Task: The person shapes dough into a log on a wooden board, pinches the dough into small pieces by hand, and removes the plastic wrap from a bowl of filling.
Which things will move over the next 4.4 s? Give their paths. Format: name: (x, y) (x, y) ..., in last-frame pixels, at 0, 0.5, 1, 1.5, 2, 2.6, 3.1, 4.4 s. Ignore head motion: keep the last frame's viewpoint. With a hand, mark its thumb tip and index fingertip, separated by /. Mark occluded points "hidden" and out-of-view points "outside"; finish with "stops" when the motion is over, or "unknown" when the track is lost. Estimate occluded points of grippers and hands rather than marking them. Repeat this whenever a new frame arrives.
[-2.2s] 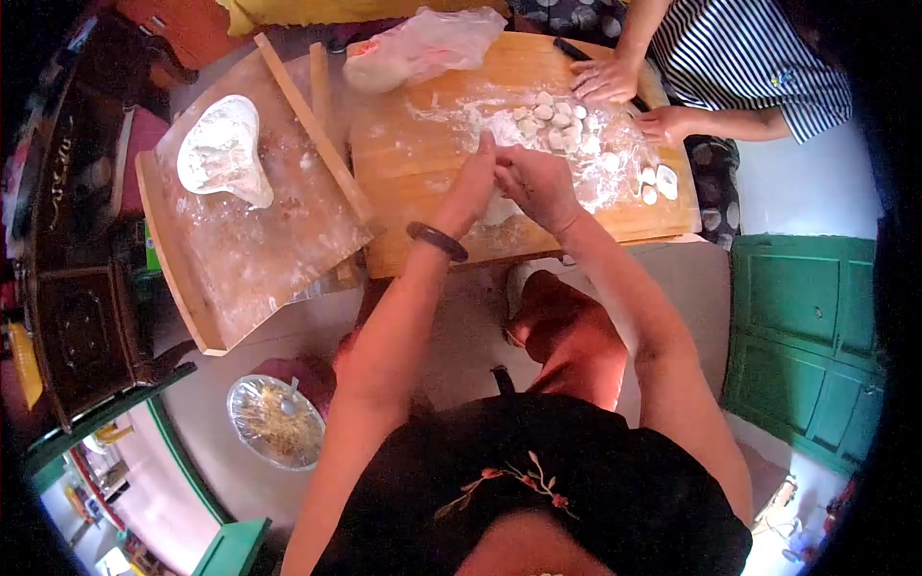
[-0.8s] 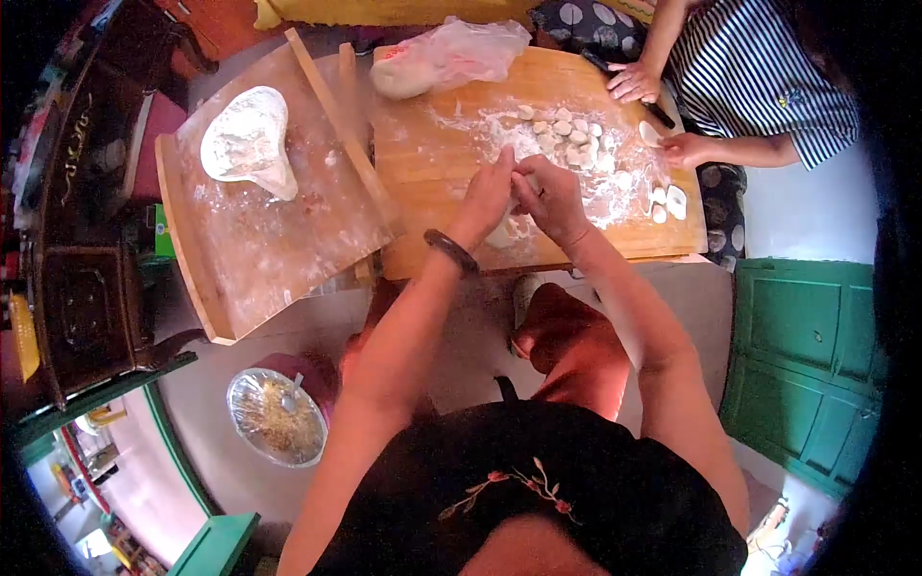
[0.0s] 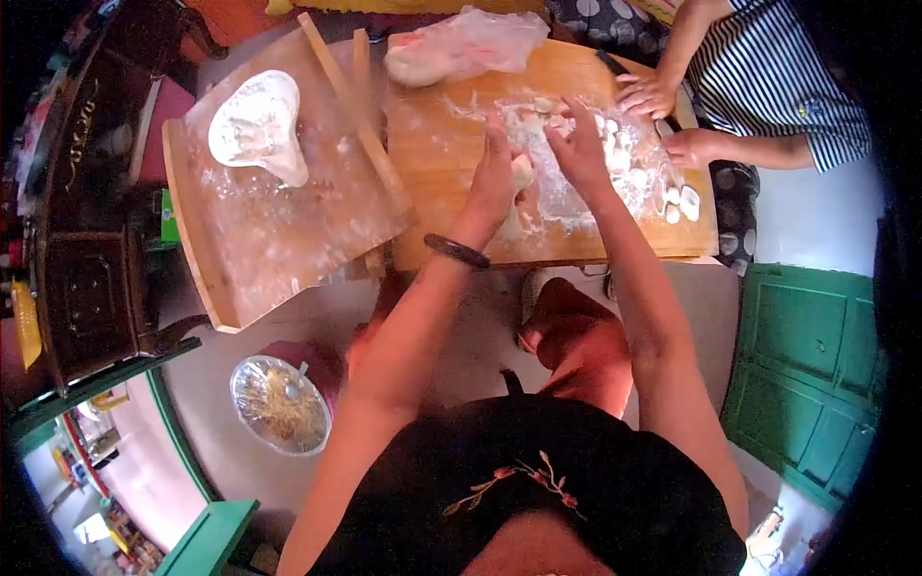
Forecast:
log of dough: (519, 179) (514, 219) (542, 222) (519, 192) (523, 225) (531, 237) (554, 210) (537, 241)
left hand: (497, 128)/(491, 117) (516, 135)/(546, 165) (551, 173)/(552, 200) (496, 133)/(538, 179) (526, 156)/(554, 188) (542, 168)/(561, 203) (553, 189)/(566, 211) (548, 175)/(568, 213)
right hand: (552, 125)/(564, 100) (524, 191)/(527, 171) (543, 173)/(552, 188) (560, 136)/(570, 109) (525, 206)/(529, 185) (543, 196)/(544, 196) (544, 195)/(550, 198) (547, 204)/(552, 203)

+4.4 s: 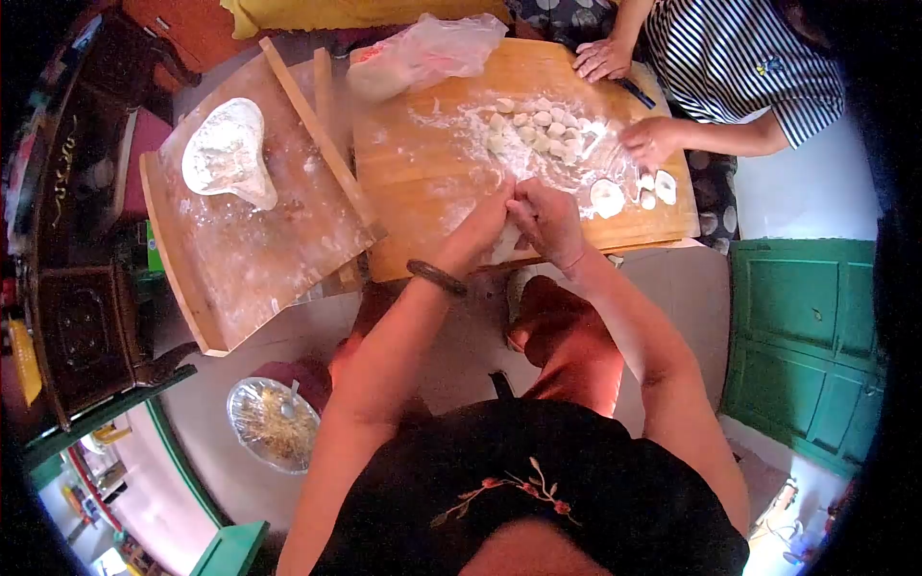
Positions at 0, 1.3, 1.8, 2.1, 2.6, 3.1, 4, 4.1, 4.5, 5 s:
log of dough: (506, 240) (490, 225) (499, 242) (503, 254) (532, 209) (506, 247) (541, 236) (547, 222) (498, 210) (495, 216)
left hand: (510, 175)/(535, 210) (473, 161)/(503, 182) (505, 184)/(528, 219) (514, 184)/(534, 218) (534, 201)/(540, 193) (493, 174)/(535, 216) (538, 207)/(535, 228) (539, 205)/(534, 225) (469, 159)/(514, 170) (472, 163)/(520, 191)
right hand: (511, 203)/(516, 202) (523, 173)/(515, 157) (500, 215)/(507, 205) (511, 199)/(512, 208) (560, 160)/(563, 151) (513, 224)/(510, 193) (539, 193)/(543, 208) (545, 180)/(549, 194) (558, 162)/(563, 154) (582, 157)/(576, 176)

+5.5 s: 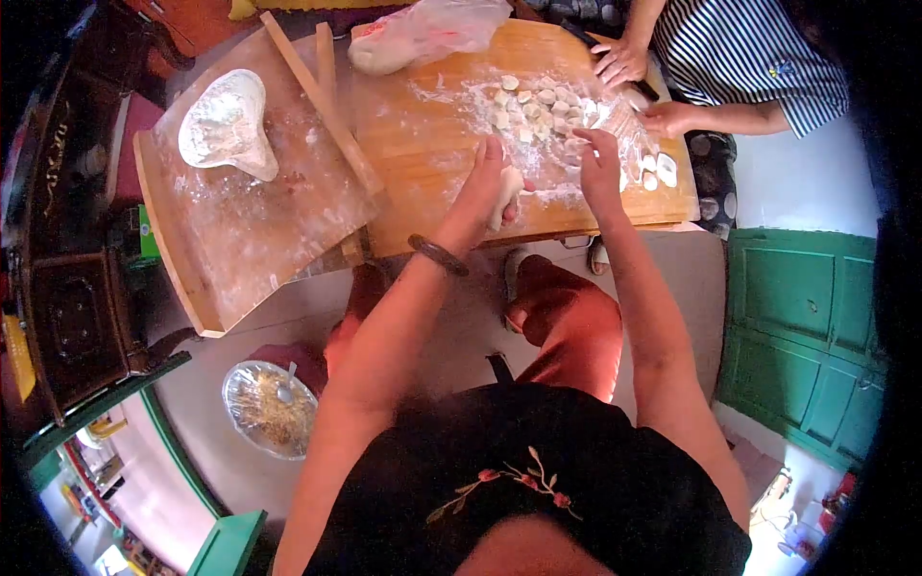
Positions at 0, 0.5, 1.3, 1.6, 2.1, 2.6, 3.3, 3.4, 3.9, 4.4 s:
log of dough: (506, 193) (514, 215) (565, 226) (483, 168) (503, 206) (504, 203) (563, 215) (554, 199) (475, 175) (494, 179)
left hand: (486, 134)/(525, 166) (504, 146)/(535, 181) (572, 220)/(566, 229) (456, 121)/(491, 158) (493, 149)/(531, 189) (505, 150)/(522, 199) (547, 180)/(542, 192) (554, 175)/(555, 178) (463, 144)/(481, 155) (481, 143)/(496, 153)
right hand: (587, 144)/(580, 133) (516, 197)/(519, 182) (546, 161)/(553, 176) (555, 152)/(561, 122) (506, 201)/(500, 181) (503, 176)/(511, 174) (531, 147)/(543, 166) (540, 150)/(551, 166) (517, 132)/(508, 120) (482, 190)/(488, 161)

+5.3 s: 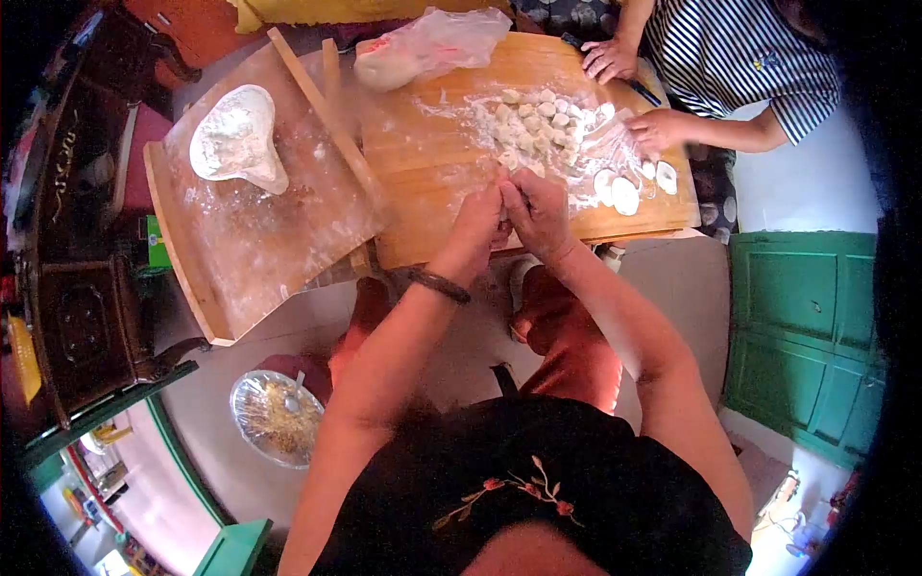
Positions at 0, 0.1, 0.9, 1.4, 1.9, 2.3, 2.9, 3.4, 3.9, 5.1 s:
log of dough: hidden hidden (507, 183) (506, 180) (524, 193) (519, 231) (521, 168) hidden hidden hidden
left hand: (497, 170)/(509, 204) (501, 172)/(517, 205) (495, 160)/(515, 165) (488, 154)/(508, 173) (504, 165)/(517, 187) (512, 166)/(518, 181) (513, 150)/(532, 146) (485, 165)/(493, 160) (497, 172)/(500, 164) (495, 138)/(494, 130)
right hand: (505, 185)/(511, 191) (509, 182)/(516, 189) (581, 162)/(587, 164) (584, 158)/(588, 152) (511, 186)/(520, 175) (519, 172)/(523, 175) (594, 156)/(590, 155) (599, 157)/(595, 148) (562, 147)/(557, 136) (484, 51)/(488, 67)

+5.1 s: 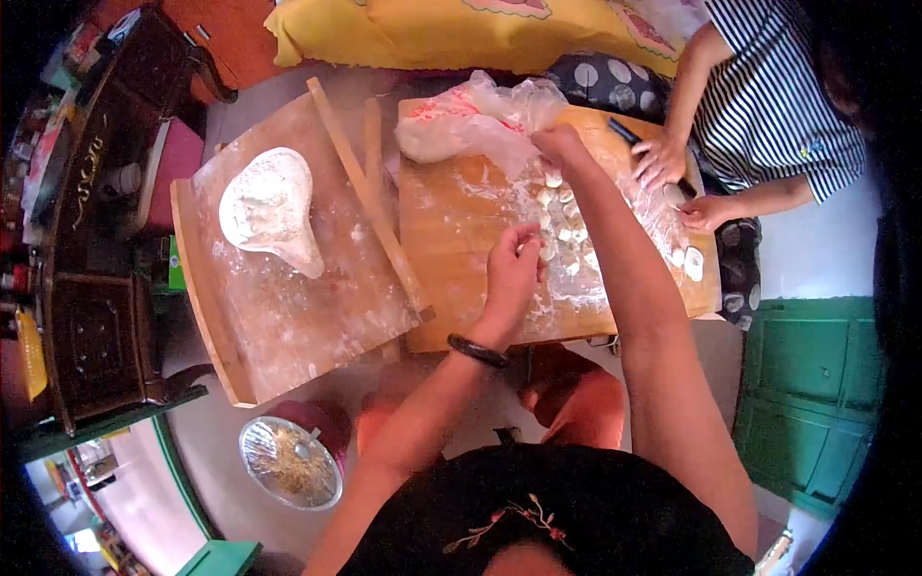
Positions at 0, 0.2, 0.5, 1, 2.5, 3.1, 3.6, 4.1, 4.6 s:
red-printed plastic bag of dough: (475, 122) (470, 120) (459, 103) (471, 98) (489, 113) (493, 124) (496, 124) (500, 126) (520, 130)
left hand: (538, 238)/(537, 226) (563, 199)/(564, 185) (538, 96)/(537, 91) (457, 111)/(455, 107) (485, 119)/(476, 112) (488, 119)/(480, 115) (492, 124)/(493, 123) (500, 126)/(497, 125) (499, 102)/(479, 88)
right hand: (530, 127)/(532, 143) (519, 85)/(525, 100) (500, 30)/(494, 45) (530, 37)/(508, 44) (471, 108)/(468, 99) (524, 101)/(517, 88) (492, 142)/(485, 127) (495, 146)/(486, 136) (534, 191)/(522, 182)

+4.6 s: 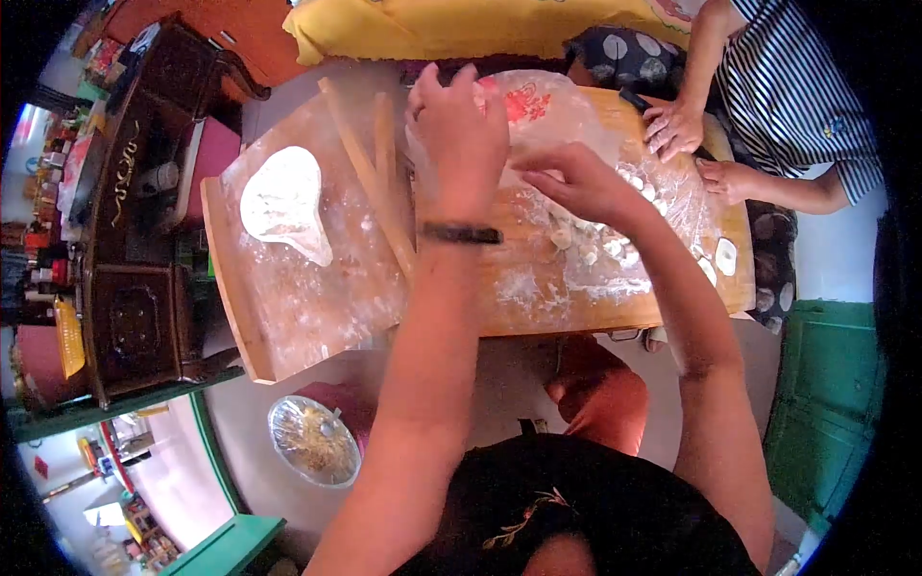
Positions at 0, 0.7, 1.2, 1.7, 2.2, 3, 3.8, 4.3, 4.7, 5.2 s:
red-printed plastic bag of dough: (514, 115) (471, 128) (467, 130) (456, 124) (455, 137) stops
plastic-wrapped metal bowl of filling: (314, 441) (314, 441) (314, 441) (314, 441) (314, 441) (314, 441) (313, 447) (316, 438) (321, 430) (364, 417)
dark pink stool: (351, 405) (351, 405) (351, 405) (351, 405) hidden hidden hidden (370, 412) hidden hidden
left hand: (486, 89)/(466, 77) (457, 143)/(446, 138) (496, 148)/(464, 132) (448, 116)/(417, 122) (507, 152)/(481, 119) (304, 433)/(275, 405) (349, 472)/(355, 465) (353, 457)/(354, 450) (359, 452)/(359, 453) (375, 455)/(375, 458)
right hand: (530, 177)/(523, 168) (459, 167)/(469, 152) (430, 265)/(434, 226) (549, 264)/(540, 249) (578, 240)/(577, 220) (643, 254)/(642, 230) (550, 363)/(533, 344) (603, 438)/(591, 427) (655, 456)/(651, 442) (592, 434)/(585, 420)

